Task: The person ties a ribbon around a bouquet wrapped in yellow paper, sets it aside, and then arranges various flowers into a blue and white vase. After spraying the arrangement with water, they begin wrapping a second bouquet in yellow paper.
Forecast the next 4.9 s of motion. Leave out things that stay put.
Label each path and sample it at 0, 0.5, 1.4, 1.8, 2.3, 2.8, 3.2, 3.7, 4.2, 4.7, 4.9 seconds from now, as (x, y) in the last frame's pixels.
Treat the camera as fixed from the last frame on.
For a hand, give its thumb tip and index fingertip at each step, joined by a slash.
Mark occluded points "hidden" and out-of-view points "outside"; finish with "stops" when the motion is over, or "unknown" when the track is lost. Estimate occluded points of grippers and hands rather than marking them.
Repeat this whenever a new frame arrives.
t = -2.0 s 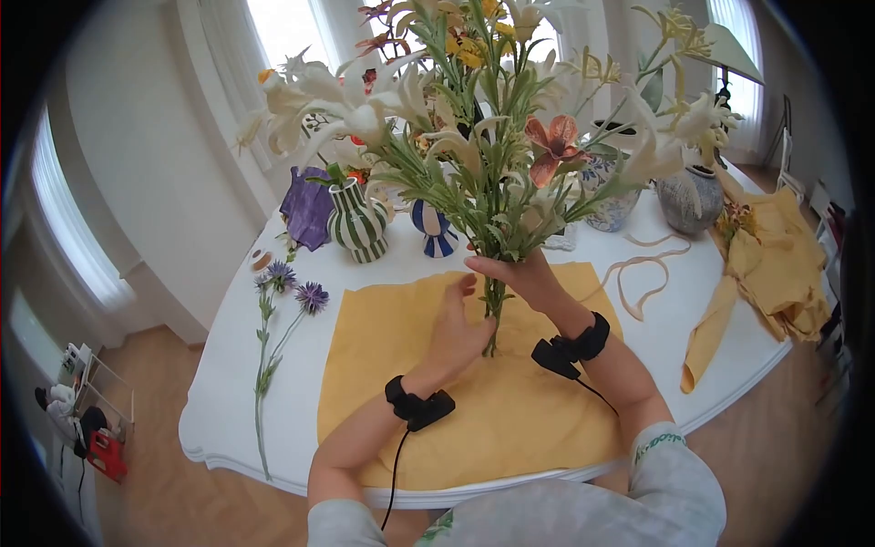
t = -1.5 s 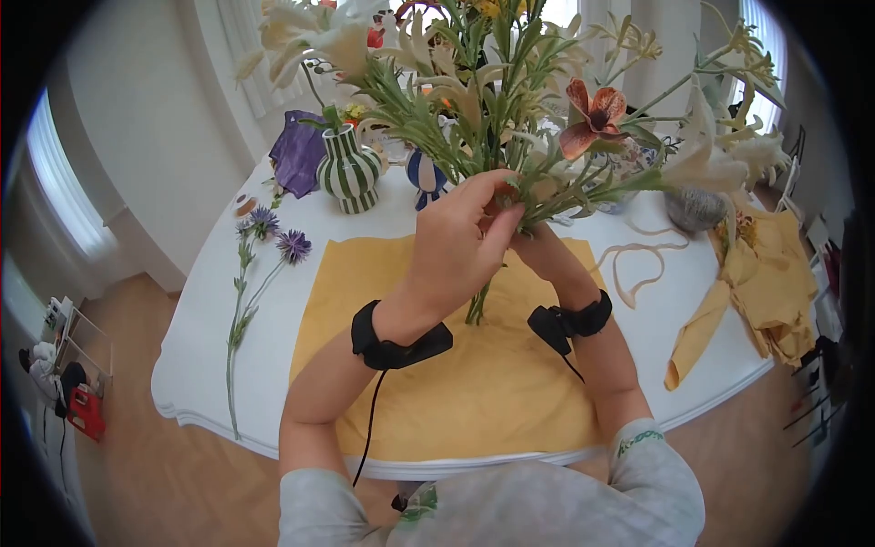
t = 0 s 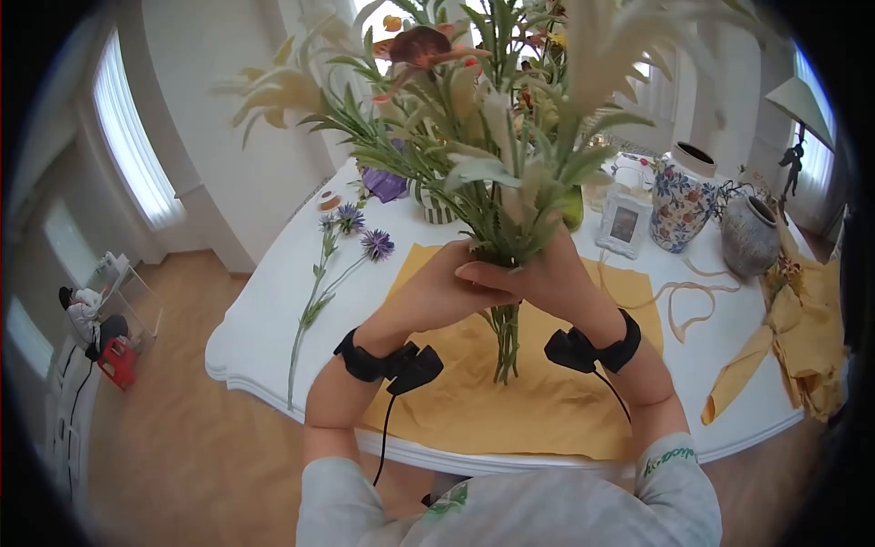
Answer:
bunch of white lilies with green stems: (492, 144) (313, 161) (218, 156) (205, 132) (230, 101) (222, 87) (269, 67) (340, 61) (312, 66) (372, 83) (381, 97)
single white flower with long leafy stem: (416, 132) (416, 132) (416, 132) (419, 127) (422, 102) (474, 147) (493, 228) (497, 295) (490, 295) (485, 286) (480, 280)
left hand: (511, 292)/(511, 269) (406, 293)/(407, 269) (316, 195)/(311, 191) (290, 156)/(285, 157) (310, 121)/(298, 119) (305, 107)/(287, 104) (343, 79)/(327, 76) (402, 90)/(385, 84) (384, 85)/(366, 83) (422, 122)/(405, 115) (431, 132)/(416, 128)
right hand: (467, 271)/(478, 215) (366, 303)/(356, 203) (430, 176)/(438, 162) (403, 138)/(411, 120) (413, 85)/(412, 82) (455, 94)/(445, 92) (506, 184)/(497, 182) (501, 254)/(491, 252) (503, 267)/(494, 265) stops

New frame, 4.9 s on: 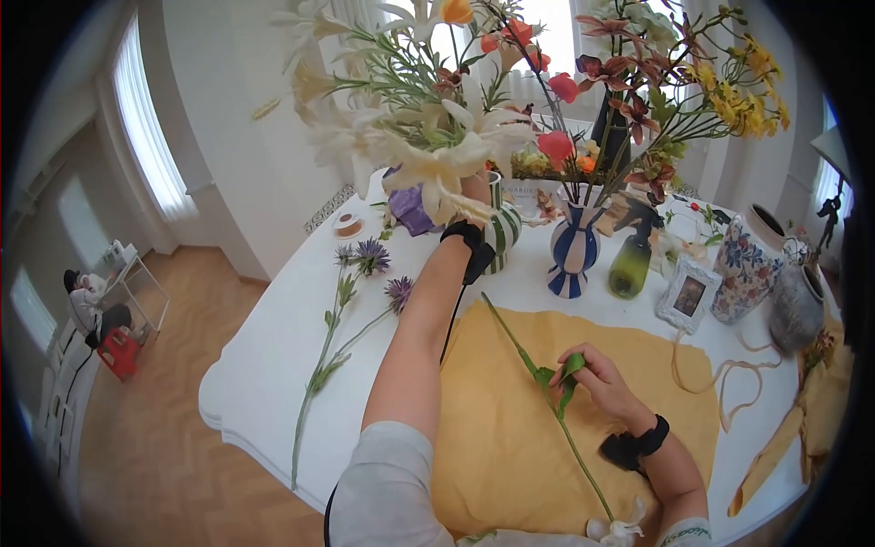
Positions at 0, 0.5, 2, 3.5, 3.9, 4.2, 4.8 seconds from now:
bunch of white lilies with green stems: (424, 109) (404, 121) (476, 125) (453, 148) (452, 156) (438, 156) (459, 158)
single white flower with long leafy stem: (551, 397) (524, 412) stops
left hand: (485, 162)/(466, 156) (485, 165)/(459, 163) (499, 185)/(491, 174) (475, 193)/(470, 179) (472, 195)/(467, 181) (457, 207)/(454, 194) (468, 321)/(468, 309)
right hand: (573, 367)/(561, 363) (573, 389)/(556, 354) (519, 181)/(516, 152) (548, 176)/(545, 168) (545, 178)/(542, 168) (534, 182)/(531, 172) (594, 238)/(589, 233)

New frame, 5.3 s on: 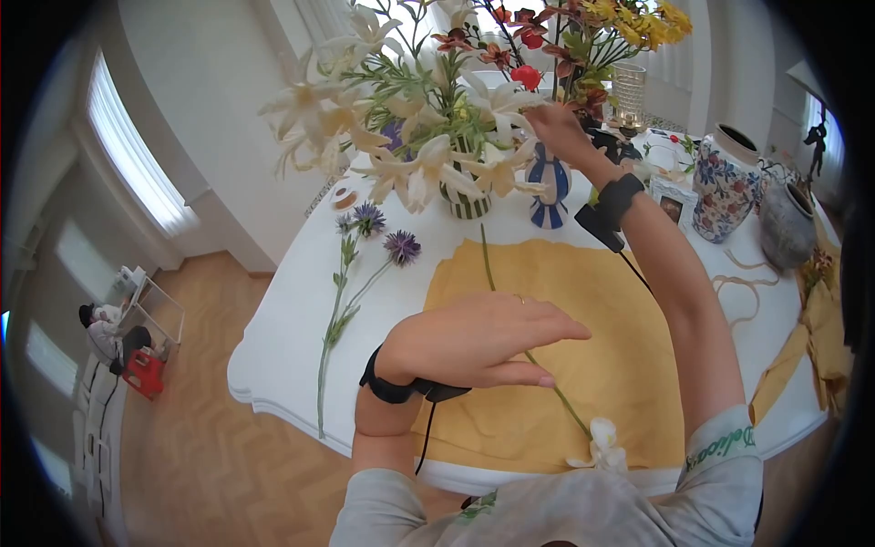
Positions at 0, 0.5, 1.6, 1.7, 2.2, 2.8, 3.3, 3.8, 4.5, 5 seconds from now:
bunch of red, orange and yellow flowers: (567, 44) (572, 49) (572, 45) (576, 44) (577, 47) (591, 52) (583, 32) stops
green spray bottle with black trigger: (607, 157) (607, 157) (607, 157) (607, 157) (607, 157) (607, 157) (607, 157) (601, 187) (562, 177) (615, 197)
left hand: (549, 380)/(570, 332) (510, 384)/(551, 330) (512, 366)/(546, 310) (512, 362)/(546, 307) (517, 353)/(548, 301) (516, 354)/(546, 301) (498, 359)/(531, 299) (486, 347)/(514, 289) (460, 363)/(480, 301) (451, 351)/(466, 294)
right hand: (526, 119)/(524, 102) (532, 103)/(540, 94) (537, 118)/(543, 112) (541, 117)/(541, 114) (551, 128)/(542, 117) (564, 139)/(550, 129) (630, 135)/(632, 123) (605, 165)/(612, 159) (552, 124)/(555, 105) (608, 126)/(602, 97)

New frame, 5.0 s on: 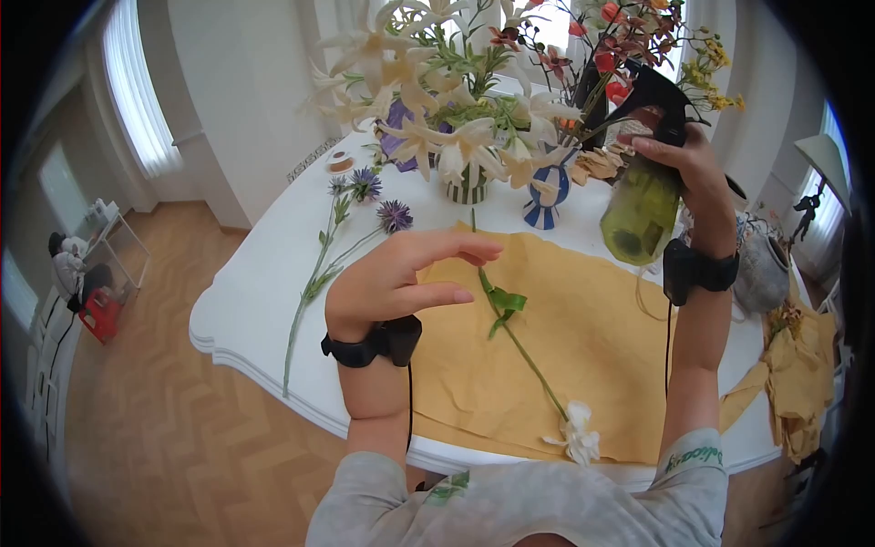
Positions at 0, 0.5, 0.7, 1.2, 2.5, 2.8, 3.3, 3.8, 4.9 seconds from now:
green spray bottle with black trigger: (645, 185) (628, 249) (590, 233) (327, 224) (517, 230) (581, 217) (554, 255) (579, 264) (614, 207)
left hand: (473, 300)/(496, 248) (585, 265)/(574, 176) (570, 273)/(554, 177) (310, 151)/(309, 136) (538, 162)/(502, 137) (582, 113)/(552, 112) (566, 163)/(535, 163) (584, 196)/(558, 160) (585, 221)/(575, 181)
right hand: (638, 136)/(634, 113) (603, 213)/(609, 181) (547, 266)/(567, 182) (501, 198)/(501, 136) (551, 169)/(531, 145) (554, 172)/(520, 159) (574, 170)/(536, 157) (608, 213)/(604, 172) (595, 203)/(623, 188)

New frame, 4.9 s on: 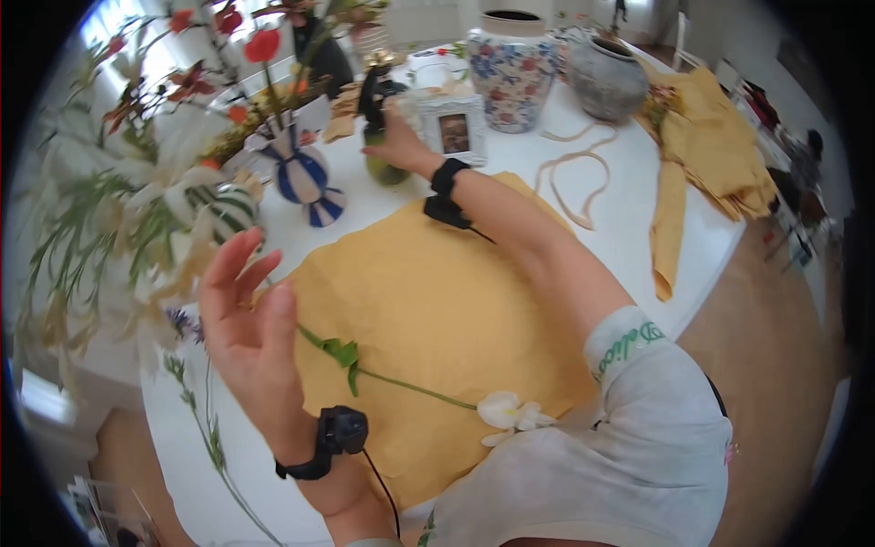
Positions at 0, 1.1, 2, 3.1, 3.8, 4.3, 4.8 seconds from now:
single white flower with long leafy stem: (358, 369) (358, 369) (358, 369) (252, 396) (173, 434) (195, 439) (195, 439)
bouquet wrapped in yellow paper: (670, 167) (670, 171) (705, 165) (663, 229) (571, 288) (522, 304) (494, 327)
beige ribbon: hidden hidden hidden hidden (588, 258) (533, 291) (504, 318)
left hand: (285, 286)/(240, 238) (450, 293)/(444, 253) (369, 307)/(368, 290) (212, 420)/(210, 410) (183, 467)/(181, 466) (358, 405)/(320, 372) (478, 398)/(462, 319)
right hand: (362, 153)/(383, 111) (677, 164)/(680, 169) (712, 152)/(708, 125) (689, 165)/(679, 143) (554, 276)/(555, 236) (500, 313)/(518, 269) (497, 349)/(497, 310)

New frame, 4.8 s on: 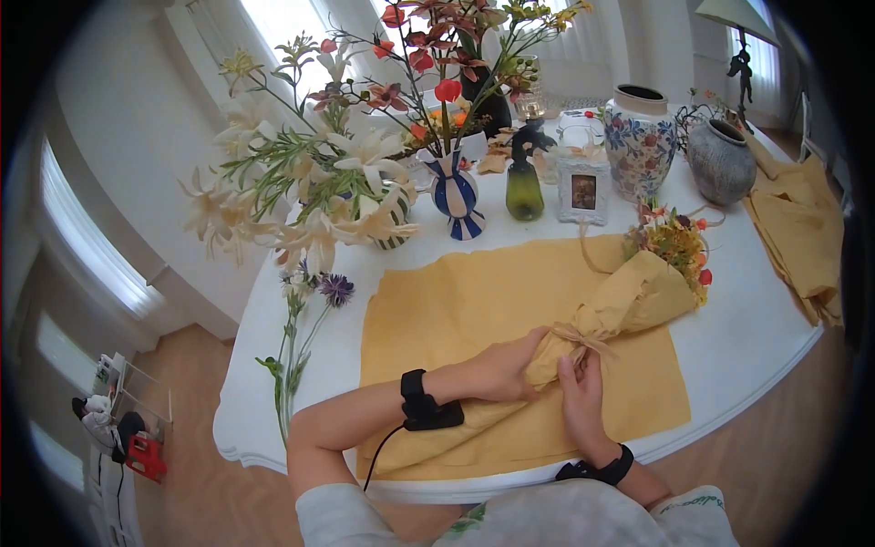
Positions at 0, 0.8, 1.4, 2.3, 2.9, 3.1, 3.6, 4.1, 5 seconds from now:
bouquet wrapped in yellow paper: (567, 345) (560, 343) (558, 340) (571, 340) (557, 344) (549, 345) (576, 336) (555, 313) (497, 270)
beige ribbon: (577, 338) (553, 338) (551, 334) (574, 333) (555, 339) (556, 331) (761, 245) (719, 223) (698, 258)
left hand: (535, 396)/(546, 332) (543, 392)/(541, 342) (541, 384)/(538, 338) (571, 311)/(564, 309) (535, 331)/(507, 284) (546, 372)/(526, 324) (551, 375)/(531, 344) (529, 348)/(520, 327) (436, 342)/(433, 308)
right hand: (563, 359)/(574, 332) (561, 360)/(576, 358) (576, 357)/(570, 354) (595, 333)/(589, 332) (567, 356)/(573, 353) (563, 335)/(570, 340) (782, 155)/(760, 141) (720, 178)/(724, 171) (634, 327)/(619, 294)

